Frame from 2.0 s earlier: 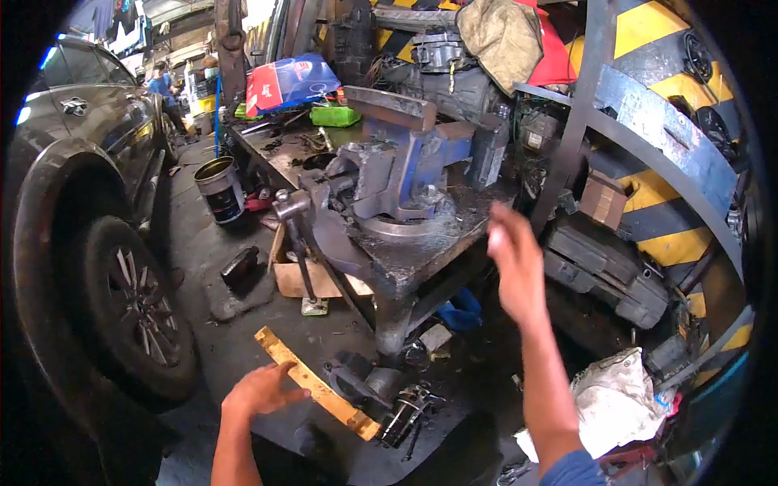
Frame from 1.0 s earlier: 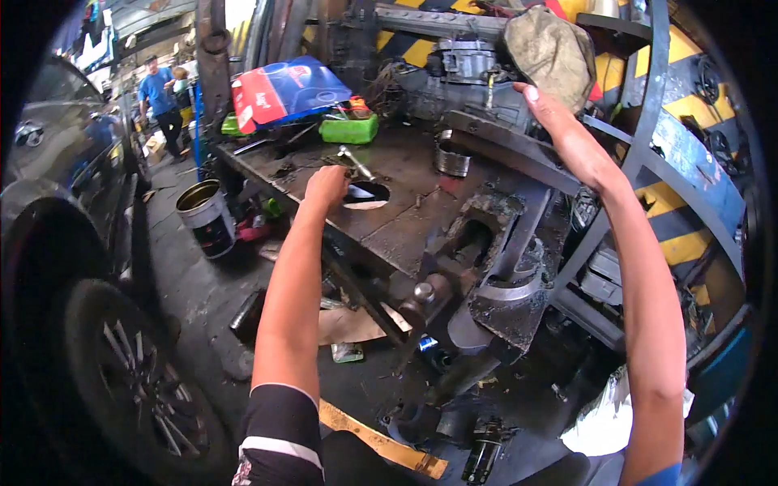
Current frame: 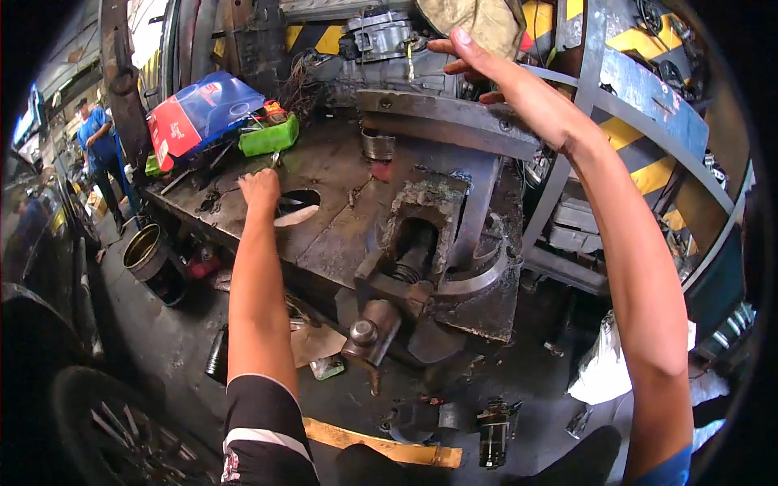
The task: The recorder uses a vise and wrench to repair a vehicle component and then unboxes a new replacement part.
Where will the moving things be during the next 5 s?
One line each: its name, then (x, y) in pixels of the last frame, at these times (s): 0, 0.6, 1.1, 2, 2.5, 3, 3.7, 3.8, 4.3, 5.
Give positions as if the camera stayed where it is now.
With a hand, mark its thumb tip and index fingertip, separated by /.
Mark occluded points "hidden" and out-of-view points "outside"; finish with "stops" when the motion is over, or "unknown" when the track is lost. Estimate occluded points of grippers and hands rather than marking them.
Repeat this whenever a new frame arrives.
silver ratchet wrench: (275, 163) (253, 173) (220, 167) (284, 478) outside (576, 444) outside outside outside outside
metal chain filter wrench: (254, 186) (257, 190) (203, 205) outside outside outside (514, 480) (510, 483) outside outside
left hand: (271, 179)/(267, 178) (245, 189)/(240, 185) (221, 189)/(214, 191) outside outside outside (507, 480)/(505, 475) (507, 479)/(504, 473) (492, 482)/(496, 474) outside
right hand: (461, 39)/(432, 44) (465, 40)/(441, 49) (401, 33)/(383, 29) (614, 344)/(592, 333) (487, 455)/(473, 466) (560, 416)/(546, 422) (518, 474)/(515, 478) (519, 469)/(514, 481) outside outside

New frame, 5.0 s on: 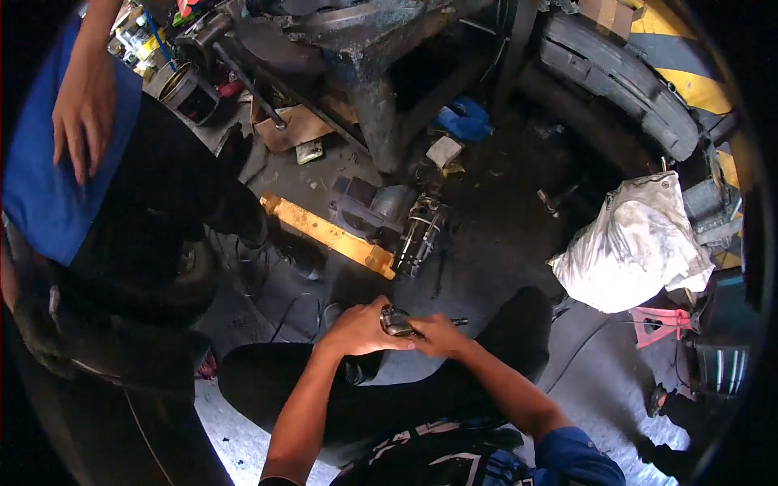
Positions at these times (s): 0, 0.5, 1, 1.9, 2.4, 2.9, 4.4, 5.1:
silver ratchet wrench: (425, 323) (424, 316) (436, 294) (459, 304) (465, 311) (477, 307) (455, 310) (453, 310)
metal chain filter wrench: (391, 320) (397, 304) (403, 268) (413, 265) (418, 271) (411, 263) stops
left hand: (414, 339)/(385, 315) (412, 327)/(402, 296) (387, 263)/(375, 261) (384, 252)/(387, 257) (396, 254)/(389, 253) (431, 276)/(432, 280) (443, 279)/(438, 289) (435, 269)/(391, 256)
right hand: (404, 340)/(402, 325) (413, 327)/(418, 316) (422, 291)/(431, 293) (428, 296)/(432, 287) (431, 300)/(439, 296) (439, 296)/(442, 291) (453, 314)/(468, 328) (452, 314)/(469, 328)

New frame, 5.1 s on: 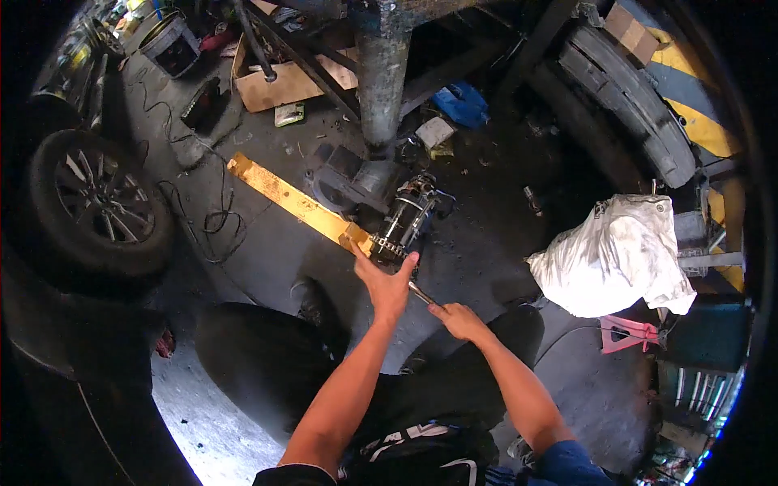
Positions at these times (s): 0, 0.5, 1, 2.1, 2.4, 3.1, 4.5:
silver ratchet wrench: (428, 300) (432, 308) (435, 308) (432, 311) (431, 312) (430, 312) (440, 316)
metal chain filter wrench: (390, 247) (404, 267) (403, 265) stops
left hand: (418, 256)/(370, 237) (412, 246)/(372, 220) (409, 237)/(373, 218) (408, 227)/(378, 214) (387, 204)/(377, 226) (379, 212)/(376, 226) (384, 203)/(378, 219)
right hand: (428, 305)/(443, 320) (442, 317)/(432, 321) (448, 320)/(434, 315) (446, 319)/(427, 322) (441, 315)/(422, 319) (438, 313)/(422, 318) (506, 312)/(488, 320)

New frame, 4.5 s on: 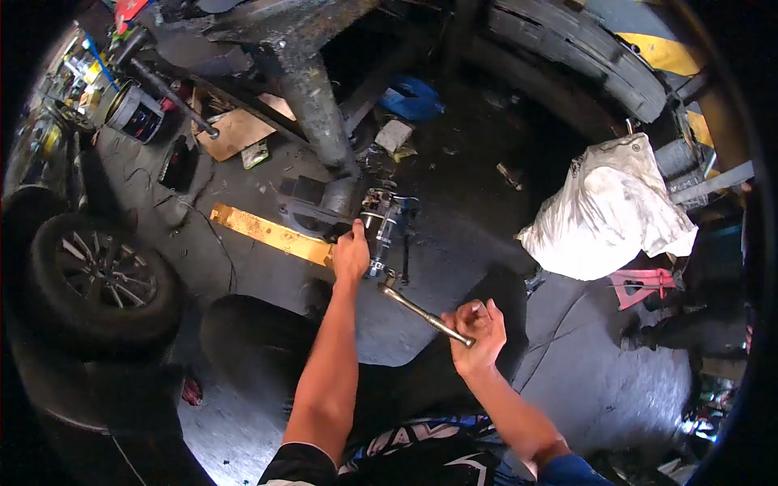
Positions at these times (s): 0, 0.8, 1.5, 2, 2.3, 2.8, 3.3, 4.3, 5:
silver ratchet wrench: (427, 316) (426, 307) (422, 310) (411, 324) (409, 327) (446, 304) (442, 319) (451, 318) hidden
metal chain filter wrench: (384, 271) (385, 269) (387, 271) (382, 284) (374, 293) (393, 258) hidden hidden (402, 253)
black cylindrical filter canister: (373, 241) (373, 241) (373, 241) (373, 241) (373, 241) (370, 225) (363, 242) (366, 239) (349, 223)
left hand: (357, 219)/(358, 234) (392, 240)/(367, 237) (394, 245)/(363, 239) (385, 256)/(353, 248) (359, 261)/(335, 272) (376, 235)/(360, 245) (368, 238)/(369, 248) (365, 243)/(372, 255) (354, 231)/(352, 238)
right hand: (494, 299)/(475, 311) (523, 295)/(495, 304) (440, 317)/(437, 320) (416, 335)/(416, 343) (422, 333)/(432, 342) (453, 312)/(460, 316) (444, 319)/(463, 340) (433, 314)/(462, 338) (435, 309)/(436, 311)

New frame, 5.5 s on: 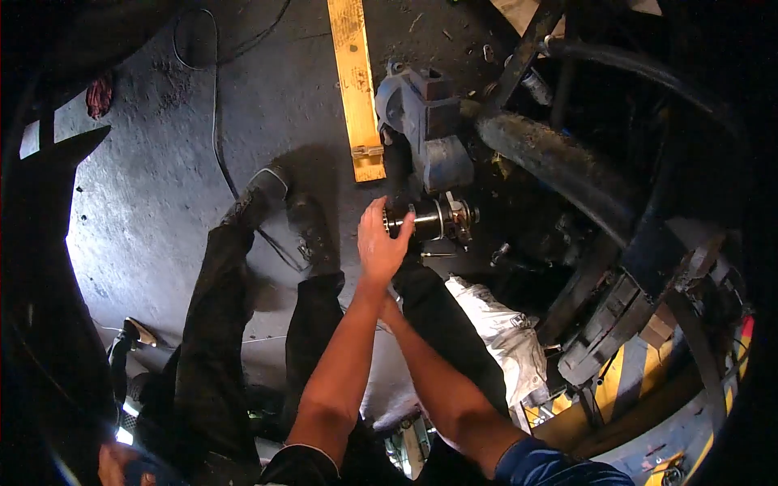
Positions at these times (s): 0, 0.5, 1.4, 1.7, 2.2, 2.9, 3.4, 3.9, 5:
silver ratchet wrench: hidden hidden hidden hidden (380, 294) (406, 320) (452, 248) (431, 245) (431, 245)
metal chain filter wrench: (387, 221) (387, 222) hidden hidden (397, 241) (418, 274) (478, 219) (471, 241) (471, 241)
black cylindrical filter canister: (413, 220) (415, 219) (454, 211) (449, 213) (431, 213) (448, 225) (451, 227) (448, 257) (439, 260)
left hand: (406, 213)/(385, 199) (394, 205)/(391, 198) (422, 191)/(425, 187) (416, 191)/(418, 192) (409, 193)/(411, 191) (424, 197)/(406, 188) (415, 184)/(407, 185) (406, 196)/(402, 183) (402, 191)/(399, 182)
right hand: (361, 294)/(361, 278) (357, 295)/(363, 280) (380, 283)/(385, 287) (386, 286)/(380, 308) (374, 295)/(373, 311) (400, 323)/(393, 335) (428, 250)/(428, 251) (501, 190)/(491, 168) (473, 207)/(483, 179)

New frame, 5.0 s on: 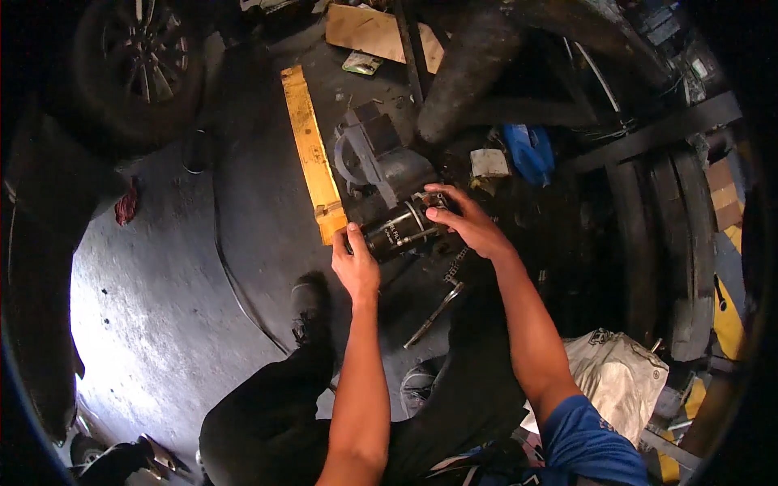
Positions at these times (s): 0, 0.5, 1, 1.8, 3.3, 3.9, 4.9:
left hand: (350, 224)/(354, 230) (350, 220)/(355, 231) (369, 253)/(354, 226) (352, 241)/(358, 244) (360, 230)/(364, 222) stops

